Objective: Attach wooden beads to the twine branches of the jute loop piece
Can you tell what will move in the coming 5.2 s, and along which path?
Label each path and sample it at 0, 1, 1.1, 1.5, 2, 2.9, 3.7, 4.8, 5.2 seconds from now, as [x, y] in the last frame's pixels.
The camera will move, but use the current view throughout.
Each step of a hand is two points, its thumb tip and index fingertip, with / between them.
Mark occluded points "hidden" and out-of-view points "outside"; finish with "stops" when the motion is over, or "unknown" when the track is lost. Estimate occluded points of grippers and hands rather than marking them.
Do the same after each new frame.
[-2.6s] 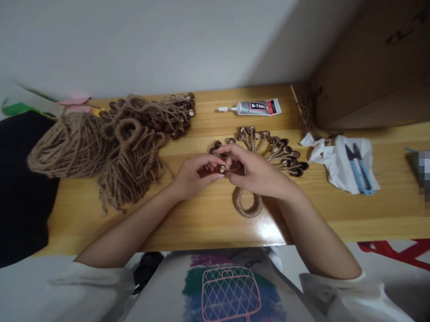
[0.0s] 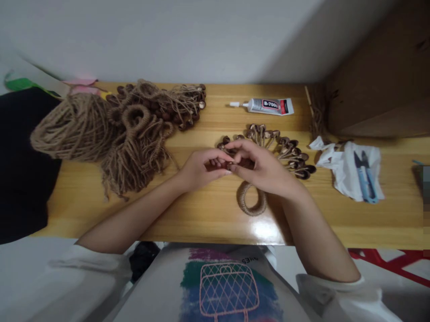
dark wooden bead on twine: [229, 166] [230, 165] [230, 165] [228, 161] stops
left hand: [231, 173]/[232, 164] [231, 172]/[232, 164] [231, 172]/[232, 163] [229, 169]/[230, 158] [229, 163]/[230, 151] [226, 165]/[228, 155] stops
right hand: [233, 169]/[225, 150] [235, 168]/[226, 151] [236, 169]/[225, 151] [248, 161]/[235, 146] [280, 137]/[269, 139] [303, 118]/[299, 131] [283, 131]/[280, 135] [274, 141]/[270, 141] [262, 153]/[265, 150]

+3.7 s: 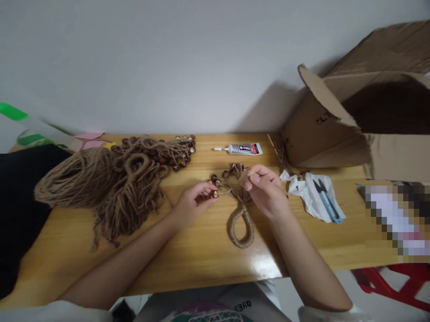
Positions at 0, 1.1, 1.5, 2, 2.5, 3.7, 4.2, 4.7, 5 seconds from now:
right hand: [250, 176]/[250, 177] [245, 183]/[244, 181] [238, 191]/[241, 189] [240, 194]/[243, 191] [241, 192]/[242, 189] [252, 188]/[262, 183] [260, 191]/[268, 189] [264, 191]/[262, 185] [256, 200]/[263, 197]

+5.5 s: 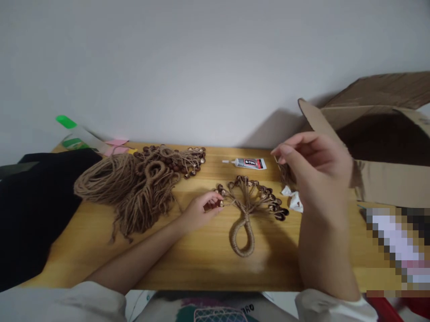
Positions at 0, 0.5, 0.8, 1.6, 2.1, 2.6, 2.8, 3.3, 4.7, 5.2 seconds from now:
B-7000 glue tube: [249, 164] [249, 164] [247, 164] [251, 196] [250, 210] [258, 199] [263, 204] [270, 202] [290, 186] [279, 189]
small white glue cap: [225, 162] [225, 162] [226, 158] [228, 169] [217, 198] [217, 197] [224, 210] [225, 209] [211, 174] [210, 173]
dark wooden bead on twine: [221, 204] [221, 204] [222, 201] [210, 199] hidden hidden hidden hidden [212, 200] [211, 199]
left hand: [221, 208]/[223, 201] [221, 208]/[222, 201] [222, 209]/[222, 201] [215, 204]/[216, 199] [236, 213]/[229, 190] [237, 205]/[229, 189] [248, 215]/[240, 198] [229, 212]/[225, 207] [213, 175]/[210, 175] [215, 207]/[213, 195]
right hand: [279, 147]/[283, 146] [258, 168]/[251, 158] [252, 169]/[245, 160] [256, 204]/[250, 189] [246, 218]/[244, 194] [296, 197]/[248, 185] [269, 192]/[244, 188] [268, 188]/[253, 186] [287, 177]/[274, 175] [281, 175]/[269, 178]

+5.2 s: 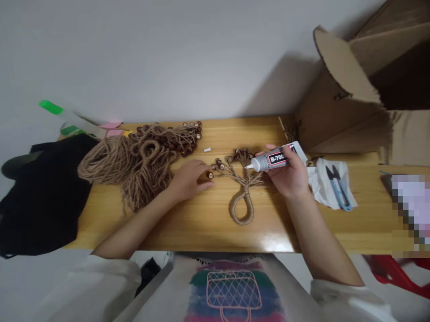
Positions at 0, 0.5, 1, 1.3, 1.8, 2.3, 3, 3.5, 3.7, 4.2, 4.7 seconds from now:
B-7000 glue tube: [277, 158] [255, 162] [235, 169] [233, 170] [232, 171] [232, 171] [234, 172] [231, 172] stops
right hand: [283, 143]/[269, 147] [260, 142]/[251, 150] [240, 158]/[232, 163] [236, 160]/[227, 163] [235, 160]/[230, 163] [234, 161]/[226, 163] [235, 161]/[226, 161] [233, 163]/[224, 161] [233, 162]/[224, 158] [231, 162]/[222, 159] [230, 162]/[222, 163]

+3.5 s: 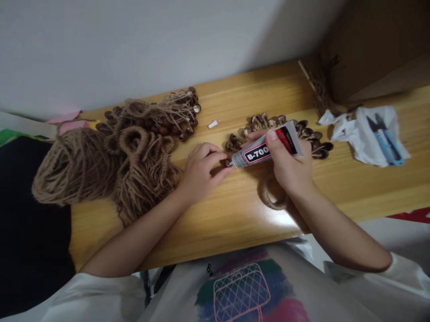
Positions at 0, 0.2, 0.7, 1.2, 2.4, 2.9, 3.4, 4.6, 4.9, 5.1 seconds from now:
right hand: [270, 132]/[248, 135] [269, 132]/[246, 131] [269, 132]/[244, 132] [267, 132]/[245, 139] [267, 132]/[244, 140] [269, 130]/[248, 140] [268, 129]/[252, 141] [266, 132]/[255, 141] [273, 129]/[258, 140] [273, 129]/[261, 139]

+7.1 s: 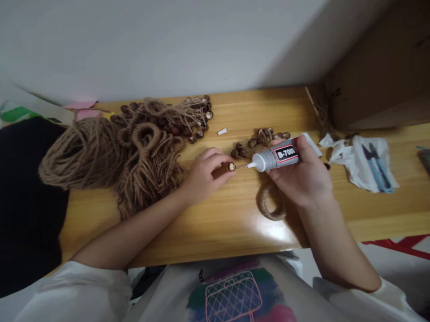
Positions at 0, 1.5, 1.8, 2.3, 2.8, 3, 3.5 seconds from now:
B-7000 glue tube: [286, 153] [282, 155] [279, 157] [279, 159] stops
right hand: [300, 125]/[281, 141] [303, 136]/[276, 144] [299, 136]/[280, 146] [299, 139]/[280, 147] [296, 142]/[276, 150] [296, 142]/[273, 147] [297, 142]/[269, 145]

